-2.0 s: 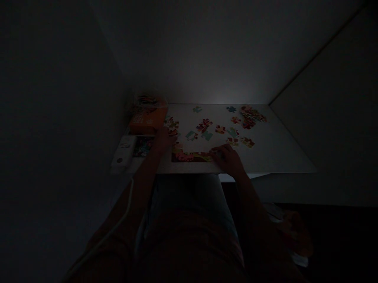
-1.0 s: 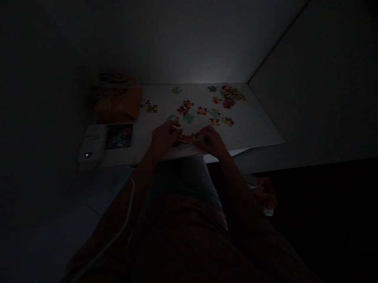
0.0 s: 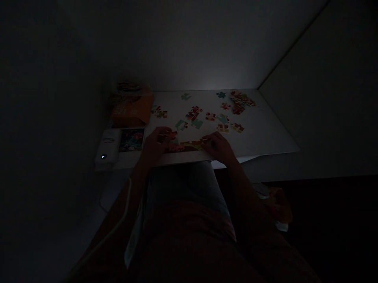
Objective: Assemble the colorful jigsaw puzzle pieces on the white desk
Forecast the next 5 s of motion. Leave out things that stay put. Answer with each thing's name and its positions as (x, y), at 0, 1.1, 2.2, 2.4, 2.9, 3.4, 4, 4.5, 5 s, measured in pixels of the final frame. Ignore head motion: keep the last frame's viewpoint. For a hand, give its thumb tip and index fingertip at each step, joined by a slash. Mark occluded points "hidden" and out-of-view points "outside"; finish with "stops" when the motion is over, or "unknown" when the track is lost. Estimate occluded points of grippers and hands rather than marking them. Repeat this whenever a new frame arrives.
red and teal puzzle piece with white stripe: (172, 135) (149, 128) (153, 128) (153, 126) (156, 126) stops
left hand: (173, 137)/(169, 131) (154, 130)/(150, 128) (156, 131)/(143, 125) (156, 131)/(144, 125) (156, 131)/(148, 124) (156, 132)/(146, 123) (157, 132)/(149, 124) stops
right hand: (202, 144)/(202, 140) (201, 144)/(202, 141) (201, 143)/(201, 141) (202, 143)/(201, 141) (201, 143)/(201, 140) (203, 142)/(204, 137) (209, 139)/(208, 135) (239, 124)/(241, 124) (236, 129)/(240, 128)

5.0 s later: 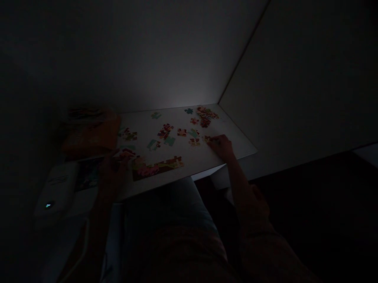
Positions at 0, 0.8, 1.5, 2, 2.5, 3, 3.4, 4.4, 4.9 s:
yellow and red fence puzzle piece: (207, 139) (207, 139) (198, 141) (198, 143) (198, 142) (195, 150) (189, 158) (190, 159) (212, 144)
right hand: (207, 142)/(210, 140) (211, 139)/(212, 138) (201, 140)/(202, 139) (202, 141)/(202, 139) (203, 140)/(202, 139) (198, 145)/(196, 144) (191, 152)/(189, 151) (191, 153)/(191, 152) (209, 142)/(211, 138)

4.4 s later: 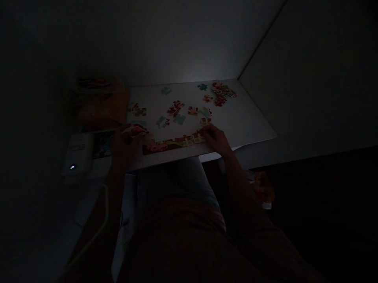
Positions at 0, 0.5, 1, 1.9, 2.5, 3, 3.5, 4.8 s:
yellow and red fence puzzle piece: (199, 138) (225, 123) (225, 123) (224, 123) (224, 123) (224, 123) (221, 122) (213, 136)
yellow and red fence puzzle piece: (206, 122) (206, 122) (207, 123) (197, 138) (194, 140) (194, 140) (197, 140) (197, 140)
right hand: (201, 132)/(201, 132) (222, 122)/(224, 119) (205, 127)/(210, 121) (197, 143)/(198, 136) (196, 144)/(192, 138) (196, 144)/(194, 140) (215, 127)/(217, 117) (212, 140)/(214, 129)

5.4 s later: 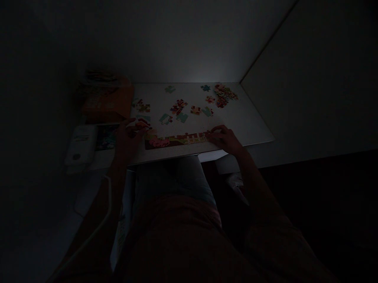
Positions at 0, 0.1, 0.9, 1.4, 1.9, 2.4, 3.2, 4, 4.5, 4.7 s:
red and teal puzzle piece with white stripe: (142, 123) (142, 122) (143, 123) (140, 122) (141, 122) (142, 117) (153, 99) stops
dark red patterned puzzle piece: (176, 109) (176, 109) (176, 109) (176, 109) (176, 109) (176, 109) (176, 109) (168, 101) (163, 97) (163, 97)
left hand: (146, 130)/(135, 121) (146, 130)/(136, 121) (146, 131)/(136, 120) (144, 130)/(134, 118) (143, 129)/(133, 121) (146, 124)/(136, 115) (177, 116)/(178, 110) (179, 110)/(172, 99) (211, 116)/(203, 107) (212, 117)/(208, 111)
right hand: (209, 140)/(206, 137) (210, 140)/(205, 137) (217, 125)/(217, 117) (214, 125)/(215, 122) (214, 125)/(214, 124) (213, 125)/(213, 123) (212, 123)/(212, 123) (210, 124)/(212, 119) (210, 122)/(213, 119) (211, 120)/(214, 119)

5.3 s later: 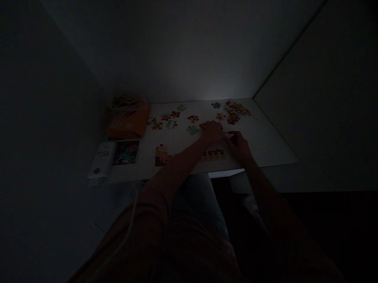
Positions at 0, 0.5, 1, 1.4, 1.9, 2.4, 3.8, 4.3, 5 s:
mint green puzzle piece with colorful tabs: (223, 131) (225, 132) (193, 131) (160, 144) (162, 148) (161, 150) (160, 151) (160, 151) (154, 146)
left hand: (223, 136)/(220, 129) (223, 136)/(224, 124) (191, 129)/(190, 129) (156, 144)/(152, 145) (160, 145)/(156, 142) (163, 148)/(157, 141) (153, 155)/(152, 149) (153, 153)/(152, 152) (147, 150)/(144, 150)
right hand: (223, 137)/(227, 134) (225, 135)/(228, 133) (229, 135)/(230, 133) (227, 137)/(230, 135) (227, 141)/(229, 138) (227, 141)/(229, 138) (227, 142)/(228, 140) stops

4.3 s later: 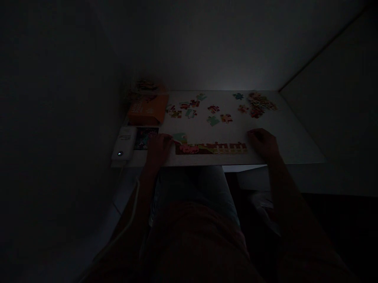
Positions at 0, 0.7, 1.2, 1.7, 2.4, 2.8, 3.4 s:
mint green puzzle piece with colorful tabs: (180, 138) (175, 133) (180, 138) (184, 125) (183, 123) (182, 123) (199, 120)
left hand: (171, 140)/(171, 139) (167, 137)/(164, 136) (171, 141)/(168, 139) (178, 124)/(176, 122) (186, 138)/(185, 127) (186, 139)/(184, 127) (215, 140)/(204, 125)

